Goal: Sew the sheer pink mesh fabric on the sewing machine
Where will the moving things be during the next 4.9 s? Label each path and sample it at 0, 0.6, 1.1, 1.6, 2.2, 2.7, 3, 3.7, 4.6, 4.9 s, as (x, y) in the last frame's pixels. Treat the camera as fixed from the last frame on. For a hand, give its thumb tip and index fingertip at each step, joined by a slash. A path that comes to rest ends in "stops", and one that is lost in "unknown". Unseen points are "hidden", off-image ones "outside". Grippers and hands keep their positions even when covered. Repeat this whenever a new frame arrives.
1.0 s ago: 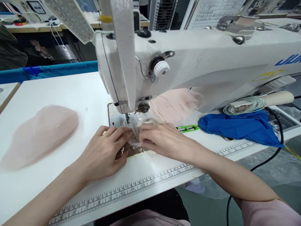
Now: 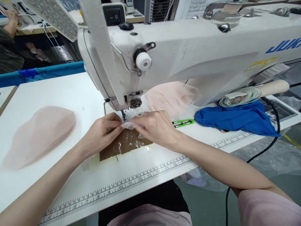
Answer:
sheer pink mesh fabric piece: (128, 124) (127, 128) (127, 125) (126, 126) (125, 124) (124, 123) (124, 124) (124, 129) (122, 129) (123, 131)
left hand: (124, 126)/(126, 133) (121, 137)/(128, 131) (119, 130)/(127, 125) (121, 134)/(127, 127) (119, 132)/(126, 126) (120, 130)/(124, 123) (120, 129)/(123, 122) (108, 127)/(109, 116) (119, 130)/(121, 121) (118, 125)/(120, 116)
right hand: (134, 121)/(134, 124) (137, 128)/(136, 133) (135, 123)/(133, 126) (135, 124)/(131, 128) (136, 122)/(131, 127) (134, 119)/(132, 124) (134, 120)/(130, 124) (134, 121)/(132, 118) (134, 130)/(127, 129) (137, 121)/(131, 122)

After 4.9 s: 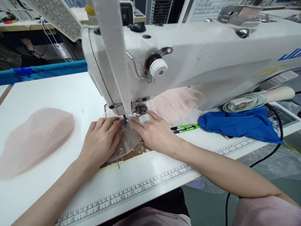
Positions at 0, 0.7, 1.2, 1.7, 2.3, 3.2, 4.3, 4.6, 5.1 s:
sheer pink mesh fabric piece: (125, 136) (124, 129) (126, 129) (124, 128) (123, 127) (122, 126) (122, 125) stops
left hand: (119, 130)/(122, 120) (118, 133)/(121, 124) (127, 139)/(128, 127) (132, 146)/(128, 126) (132, 144)/(129, 126) (123, 139)/(128, 133) (123, 142)/(127, 131) (123, 139)/(127, 128) (123, 143)/(129, 134)
right hand: (140, 126)/(133, 126) (138, 135)/(131, 135) (139, 130)/(134, 134) (139, 127)/(130, 121) (138, 126)/(131, 122) (134, 130)/(131, 133) (135, 130)/(131, 133) (136, 127)/(131, 131) (137, 131)/(130, 133)

